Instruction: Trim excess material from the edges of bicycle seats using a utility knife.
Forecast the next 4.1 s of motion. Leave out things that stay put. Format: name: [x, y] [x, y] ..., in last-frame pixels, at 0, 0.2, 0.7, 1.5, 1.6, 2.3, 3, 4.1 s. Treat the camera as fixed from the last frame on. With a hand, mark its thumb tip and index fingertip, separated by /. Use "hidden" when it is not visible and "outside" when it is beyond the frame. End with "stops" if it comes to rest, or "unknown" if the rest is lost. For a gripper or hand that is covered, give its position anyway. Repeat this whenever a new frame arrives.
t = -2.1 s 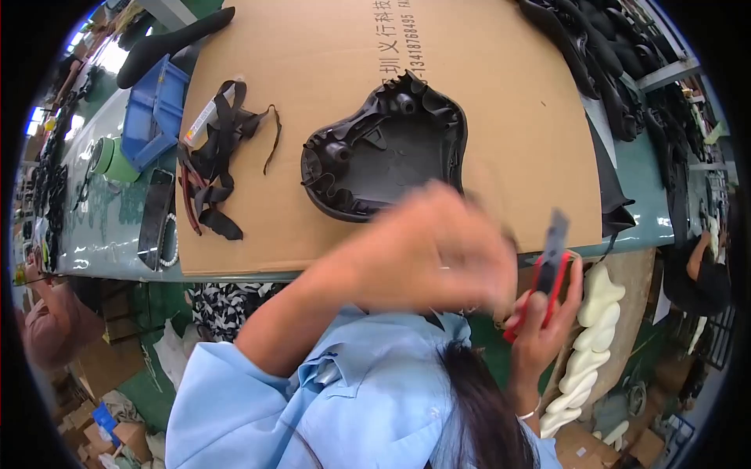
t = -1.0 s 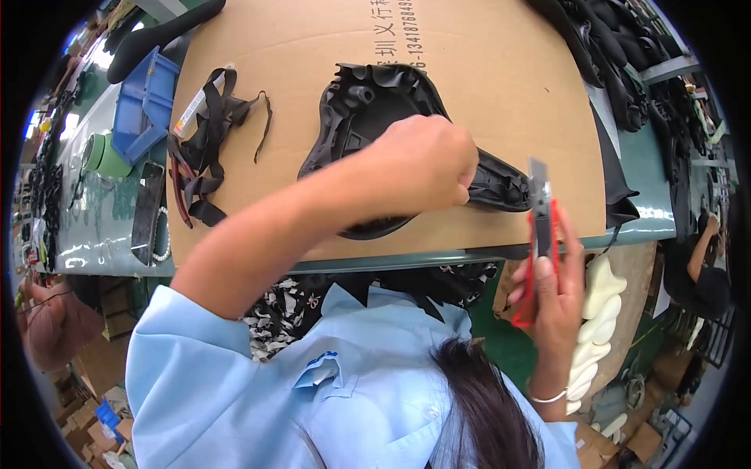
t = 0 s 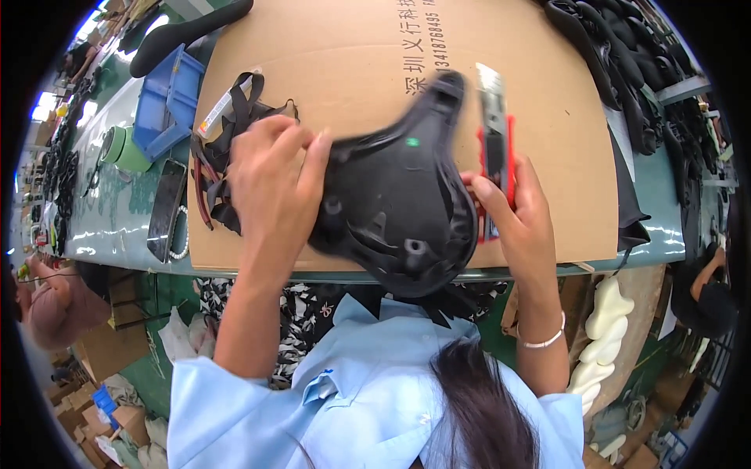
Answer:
red utility knife: [495, 158] [505, 163] [485, 241] [485, 195] [485, 195] [470, 254] [473, 267] [490, 296]
black bicycle seat: [399, 199] [367, 184] [371, 191] [380, 159] [379, 163] [381, 164] [366, 165] [404, 251]
long black trim strip: hidden hidden hidden [414, 116] [420, 126] [388, 120] [393, 93] [297, 12]
short black trim scrap: [322, 178] [258, 199] [258, 199] [258, 199] [258, 199] hidden hidden hidden
left hand: [326, 134]/[310, 136] [455, 201]/[415, 215] [428, 207]/[427, 212] [407, 14]/[409, 42] [424, 28]/[418, 55] [387, 12]/[413, 38] [375, 66]/[368, 79] [274, 57]/[259, 50]
right hand: [479, 172]/[481, 154] [494, 187]/[496, 163] [502, 278]/[487, 224] [499, 229]/[498, 170] [500, 230]/[498, 172] [479, 280]/[484, 227] [471, 288]/[483, 240] [477, 317]/[514, 271]

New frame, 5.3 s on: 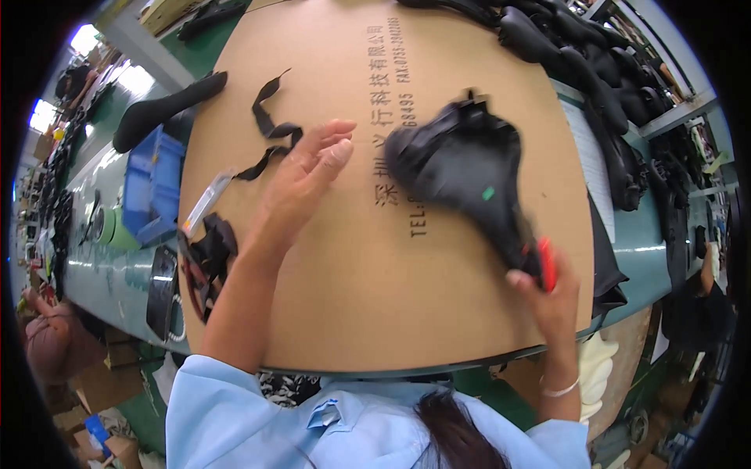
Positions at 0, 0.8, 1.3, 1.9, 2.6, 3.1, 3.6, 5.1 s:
red utility knife: [540, 258] [465, 318] [459, 288] [446, 349] [497, 386] [443, 378] [512, 347] [463, 312]
black bicycle seat: [469, 176] [376, 280] [378, 279] [373, 293] [388, 304] [383, 303] [363, 330] [323, 325]
left hand: [347, 150]/[355, 146] [415, 309]/[401, 303] [429, 307]/[415, 302] [410, 321]/[397, 321] [393, 369]/[397, 355] [389, 330]/[385, 319] [416, 345]/[406, 334] [376, 322]/[361, 317]
right hand: [514, 270]/[537, 239] [443, 345]/[472, 310] [429, 328]/[449, 298] [460, 360]/[456, 329] [484, 404]/[506, 376] [451, 394]/[427, 371] [531, 370]/[496, 344] [448, 341]/[465, 296]

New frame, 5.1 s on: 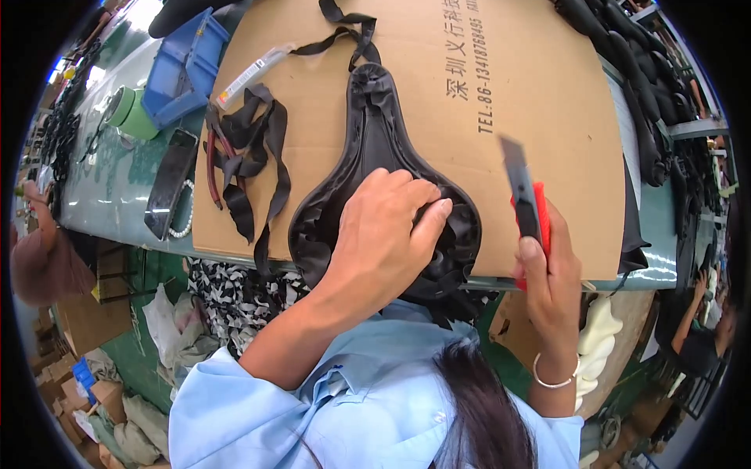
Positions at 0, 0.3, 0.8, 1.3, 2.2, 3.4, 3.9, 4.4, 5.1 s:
red utility knife: [528, 211] [492, 220] [508, 268] [529, 259] [500, 175] [499, 205] [486, 275] [511, 232] [542, 299]
black bicycle seat: [381, 199] [384, 198] [406, 211] [391, 195] [387, 178] [399, 159] [407, 153] [406, 271] [420, 261]
long black trim strip: hidden hidden hidden hidden hidden [458, 159] [461, 110] [462, 138] [377, 77]
left hand: [442, 205]/[423, 201] [439, 209]/[431, 206] [362, 174]/[380, 189] [468, 224]/[445, 224] [502, 77]/[481, 102] [434, 151]/[441, 136] [455, 61]/[444, 61] [477, 85]/[457, 146] [333, 75]/[310, 60]
right hand: [510, 242]/[530, 196] [529, 248]/[503, 191] [513, 307]/[520, 257] [532, 282]/[543, 235] [515, 211]/[514, 160] [506, 234]/[509, 180] [480, 306]/[499, 259] [539, 264]/[520, 214] [499, 319]/[549, 279]

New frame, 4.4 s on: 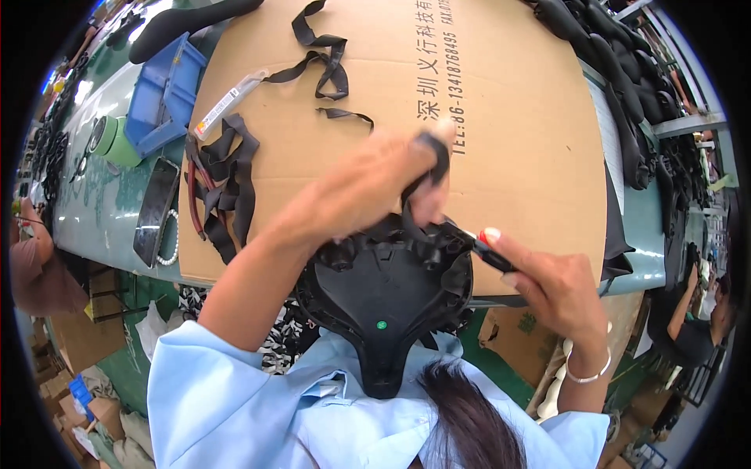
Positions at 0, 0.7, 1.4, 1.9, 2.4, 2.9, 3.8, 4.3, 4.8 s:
red utility knife: [487, 252] [520, 315] [658, 181] [624, 146] [601, 125] [553, 253] [478, 274] [509, 289] [541, 316]
black bicycle seat: [385, 293] [398, 282] hidden hidden hidden hidden hidden hidden hidden
black bicycle seat: hidden hidden [628, 136] [609, 95] [576, 84] [418, 198] [403, 194] [412, 195] [426, 223]
long black trim strip: [428, 170] [345, 108] [301, 128] stops
left hand: [441, 116]/[424, 177] [303, 107]/[280, 93] outside [514, 78]/[500, 87] [525, 116]/[502, 118] [395, 149]/[388, 112] [441, 202]/[425, 216] [455, 232]/[472, 216] [470, 201]/[491, 159]
right hand: [517, 281]/[495, 234] [478, 336]/[528, 295] [650, 167]/[656, 172] [610, 132]/[606, 129] [588, 121]/[585, 116] [527, 264]/[530, 245] [489, 308]/[491, 257] [524, 318]/[515, 268] [523, 337]/[543, 296]

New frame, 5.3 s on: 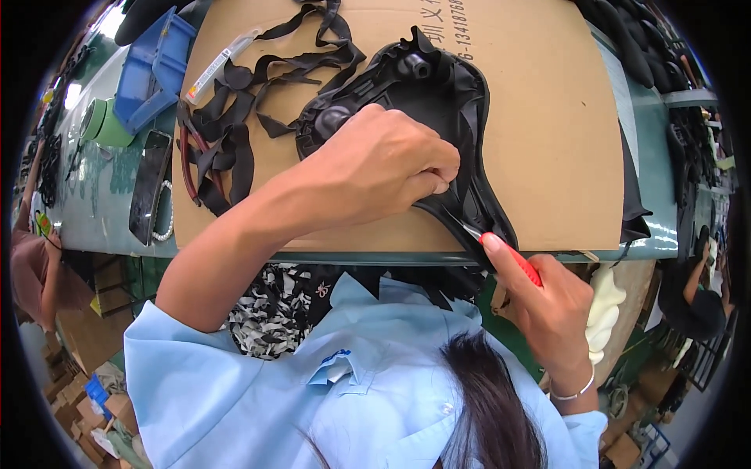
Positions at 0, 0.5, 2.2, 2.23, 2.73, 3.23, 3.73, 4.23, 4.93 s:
red utility knife: [507, 254] [539, 255] [555, 180] [550, 183] [516, 211] [502, 178] [502, 232] [515, 202] [488, 236]
black bicycle seat: [417, 141] [411, 136] [389, 172] [389, 173] [400, 170] [378, 166] [466, 127] [388, 134] [401, 137]
black trim strip: hidden hidden hidden hidden [419, 127] [469, 135] [385, 9] [401, 55] [401, 55]
left hand: [431, 182]/[434, 175] [460, 204]/[455, 190] [446, 169]/[415, 160] [445, 169]/[415, 162] [375, 114]/[360, 150] [463, 109]/[449, 115] outside [465, 161]/[456, 153] [480, 151]/[470, 145]
right hand: [517, 286]/[495, 241] [565, 287]/[529, 246] [556, 191]/[560, 141] [559, 194]/[562, 141] [532, 251]/[520, 196] [520, 213]/[516, 159] [502, 252]/[522, 198] [516, 214]/[526, 164] [488, 258]/[495, 201]

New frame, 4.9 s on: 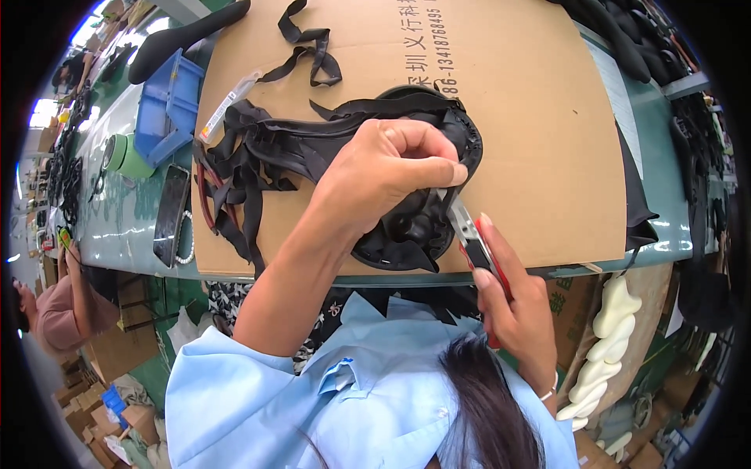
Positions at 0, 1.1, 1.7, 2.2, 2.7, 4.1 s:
red utility knife: [478, 254] [492, 215] [488, 280] [469, 319] [548, 104] [548, 211]
black bicycle seat: [381, 170] [324, 235] [347, 264] [365, 271] [418, 194] hidden
long black trim strip: [444, 193] [330, 130] [380, 169] [238, 152] [272, 76] [272, 76]
left hand: [459, 175]/[449, 170] [248, 24]/[272, 30] [378, 95]/[365, 137] [98, 162]/[118, 163] [399, 138]/[394, 121] [343, 109]/[346, 111]
right hand: [479, 276]/[484, 220] [527, 247]/[491, 201] [508, 319]/[495, 252] [473, 341]/[490, 292] [522, 125]/[535, 103] [541, 218]/[544, 196]

